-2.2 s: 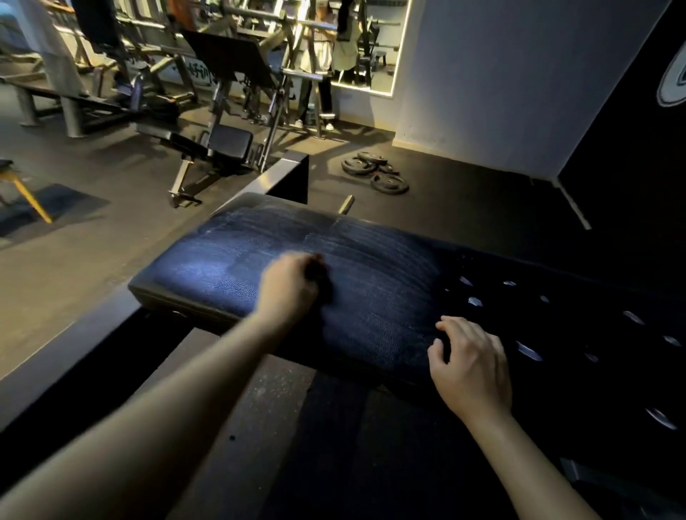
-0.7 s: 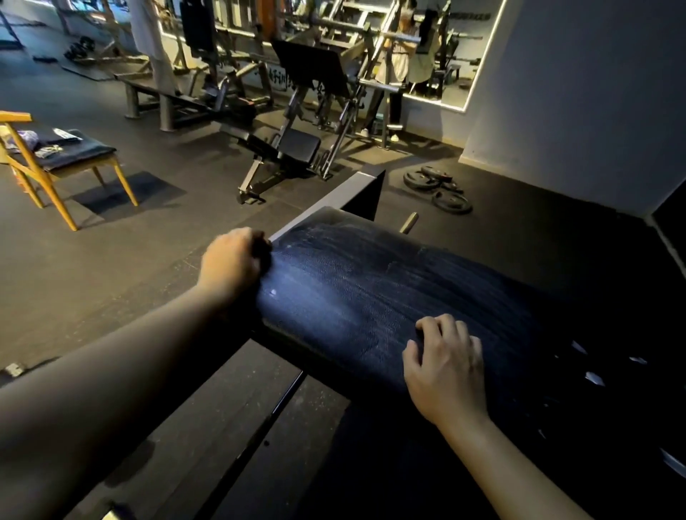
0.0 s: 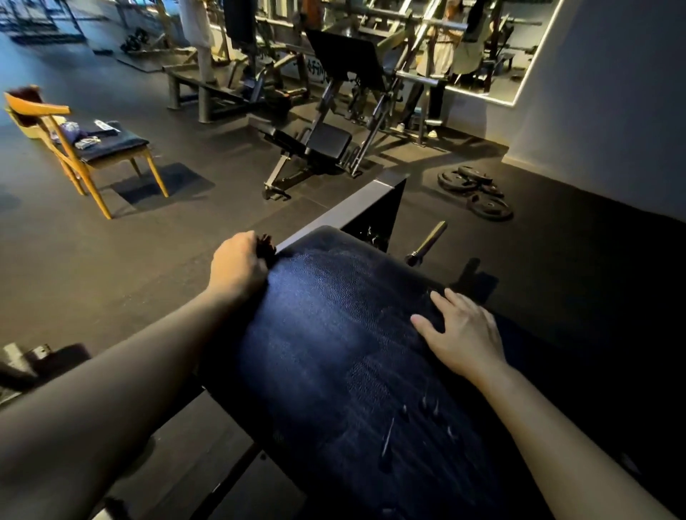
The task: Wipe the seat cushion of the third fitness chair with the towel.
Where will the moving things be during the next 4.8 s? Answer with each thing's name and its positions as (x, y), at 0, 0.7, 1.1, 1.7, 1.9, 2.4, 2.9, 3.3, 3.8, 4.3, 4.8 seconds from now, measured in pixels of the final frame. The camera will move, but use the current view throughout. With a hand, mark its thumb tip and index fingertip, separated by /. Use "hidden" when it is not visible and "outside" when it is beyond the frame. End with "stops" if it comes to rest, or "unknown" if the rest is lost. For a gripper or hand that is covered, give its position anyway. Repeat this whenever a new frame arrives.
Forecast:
small reddish-brown towel: (264, 249) (342, 301) (353, 291) (201, 339) (270, 270) (216, 272) (307, 236) (226, 282) (270, 260) (275, 274) (239, 328)
left hand: (262, 259)/(257, 258) (348, 290)/(350, 285) (275, 301)/(277, 294) (173, 346)/(174, 321) (162, 343)/(173, 321) (171, 329)/(176, 316) (206, 310)/(200, 298) (218, 301)/(216, 288) (214, 297)/(216, 294) (241, 293)/(249, 278) (237, 291)/(251, 284)
right hand: (413, 314)/(434, 290) (384, 293)/(383, 286) (359, 283)/(361, 270) (225, 365)/(201, 358) (273, 284)/(262, 272) (222, 274)/(220, 270) (322, 238)/(310, 233) (253, 293)/(228, 281) (291, 273)/(265, 263) (300, 290)/(278, 279) (267, 353)/(244, 336)

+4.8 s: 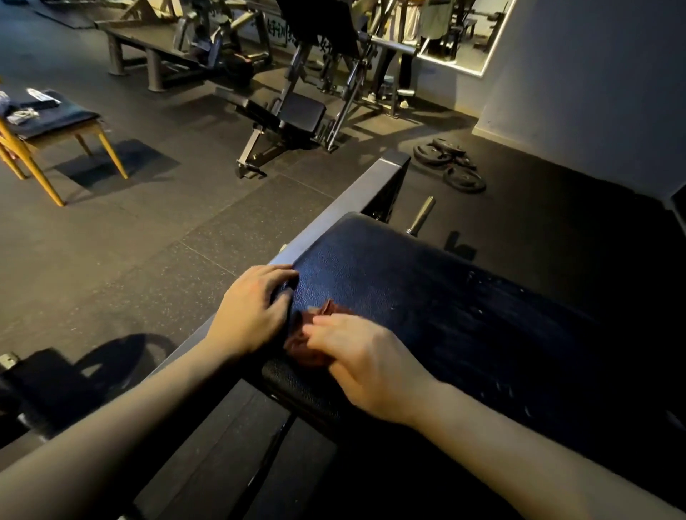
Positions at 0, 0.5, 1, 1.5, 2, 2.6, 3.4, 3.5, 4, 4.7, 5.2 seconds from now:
small reddish-brown towel: (308, 335) (341, 319) (339, 361) (351, 387) (400, 419) (500, 458) (504, 371) (403, 392) (405, 292) (427, 284) (485, 333)
left hand: (287, 293)/(296, 283) (299, 298)/(298, 283) (299, 298)/(297, 293) (318, 315)/(315, 305) (348, 339)/(338, 318) (348, 339)/(340, 321) (356, 342)/(342, 337) (368, 338)/(358, 325) (378, 338)/(370, 318) (368, 334)/(358, 310) (370, 334)/(362, 320)
right hand: (343, 359)/(313, 342) (361, 347)/(344, 334) (367, 390)/(345, 373) (376, 414)/(357, 398) (425, 457)/(400, 440) (528, 499)/(493, 463) (511, 391)/(502, 368) (422, 413)/(404, 389) (415, 312)/(404, 298) (439, 298)/(420, 278) (504, 353)/(480, 328)

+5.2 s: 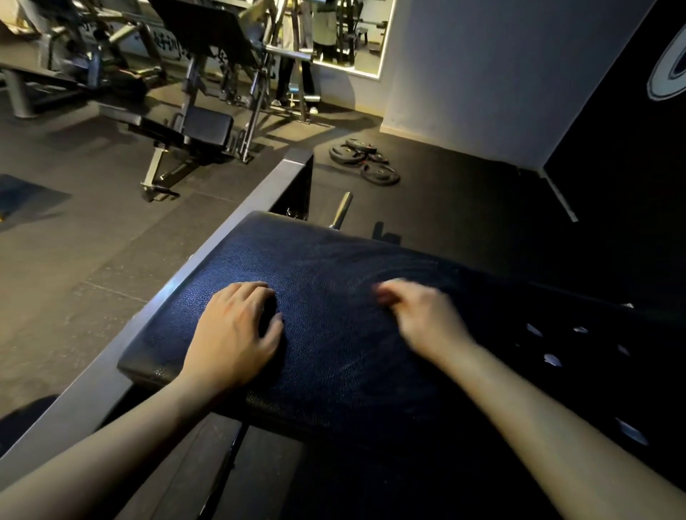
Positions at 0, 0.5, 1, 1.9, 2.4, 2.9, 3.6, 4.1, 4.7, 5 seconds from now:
small reddish-brown towel: (384, 294) (404, 296) (389, 356) (408, 321) (394, 290) (389, 260) (353, 321) (304, 301) (315, 288) (341, 286)
left hand: (279, 316)/(272, 306) (280, 316)/(273, 309) (279, 316)/(269, 319) (327, 356)/(327, 342) (323, 356)/(326, 342) (323, 354)/(324, 341) (293, 384)/(280, 370) (269, 418)/(245, 387) (285, 329)/(266, 318) (317, 298)/(305, 299)
right hand: (401, 306)/(379, 290) (422, 307)/(399, 294) (390, 350)/(381, 337) (425, 345)/(419, 326) (412, 306)/(396, 291) (400, 271)/(389, 263) (375, 328)/(361, 317) (305, 333)/(281, 324) (312, 282)/(330, 252) (357, 277)/(354, 264)

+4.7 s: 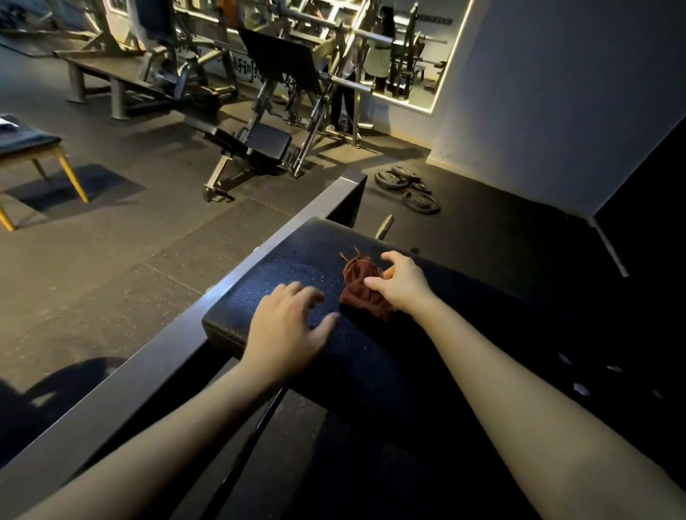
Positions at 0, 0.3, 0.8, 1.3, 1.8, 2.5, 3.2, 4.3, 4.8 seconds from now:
small reddish-brown towel: (363, 287) (390, 287) (389, 290) (363, 286) (304, 308) (476, 410) outside outside (657, 485)
left hand: (342, 312)/(323, 303) (368, 293)/(359, 292) (371, 272)/(355, 277) (293, 341)/(282, 330) (283, 373)/(266, 349) (383, 422)/(376, 378) (637, 511)/(607, 505) outside/(667, 519) outside/(573, 468)
right hand: (363, 281)/(380, 259) (404, 281)/(403, 270) (394, 270)/(401, 272) (345, 297)/(360, 275) (298, 341)/(292, 313) (479, 462)/(473, 429) outside outside (656, 490)/(666, 486)

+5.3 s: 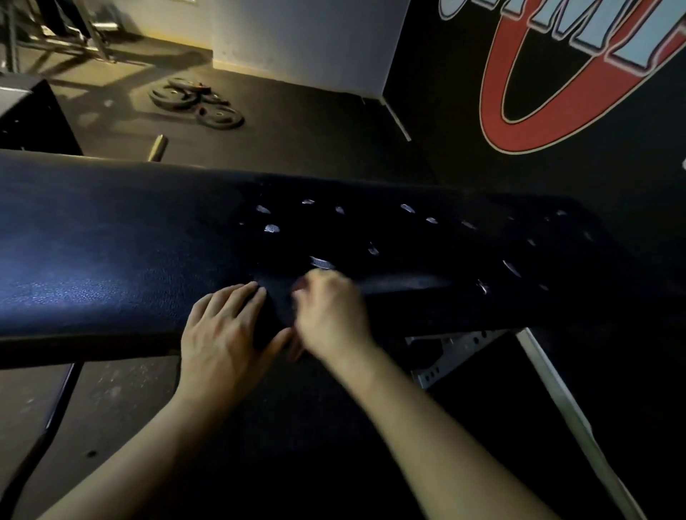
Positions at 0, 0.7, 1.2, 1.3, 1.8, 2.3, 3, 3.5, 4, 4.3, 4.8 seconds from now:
small reddish-brown towel: (298, 306) (285, 304) (234, 269) (271, 284) (271, 249) hidden hidden hidden (405, 206) (261, 191) (355, 205)
left hand: (286, 327)/(256, 293) (267, 334)/(230, 297) (261, 331)/(235, 304) (262, 331)/(234, 299) (261, 322)/(234, 299) (253, 284)/(228, 254) (253, 281)/(228, 256) (254, 281)/(231, 257) (262, 268)/(235, 254) (261, 259)/(239, 249) (260, 258)/(242, 250)
right hand: (305, 294)/(312, 295) (286, 281)/(291, 276) (243, 272)/(248, 271) (277, 270)/(280, 266) (277, 251)/(278, 245) (307, 226)/(310, 225) (272, 211)/(275, 205) (345, 200)/(350, 194) (408, 202)/(414, 197) (265, 197)/(266, 194) (338, 184)/(338, 178)

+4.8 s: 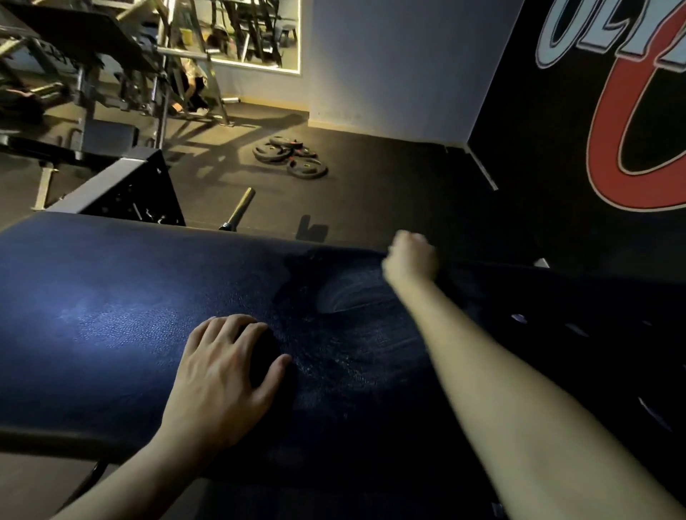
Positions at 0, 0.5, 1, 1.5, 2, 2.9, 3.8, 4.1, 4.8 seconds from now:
small reddish-brown towel: (414, 291) (525, 314) (503, 348) (378, 384) (323, 427) (625, 448) (328, 434) (348, 393) (383, 321)
left hand: (286, 358)/(269, 342) (287, 359)/(268, 343) (283, 362)/(266, 341) (271, 358)/(264, 335) (276, 361)/(266, 340) (276, 363)/(264, 342) (271, 365)/(264, 340) (276, 365)/(265, 342) (266, 359)/(266, 340)
right hand: (397, 260)/(398, 252) (529, 310)/(534, 309) (513, 339)/(514, 333) (383, 362)/(388, 350) (326, 416)/(333, 406) (628, 451)/(629, 445) (333, 430)/(338, 420) (595, 423)/(599, 417) (387, 333)/(391, 328)

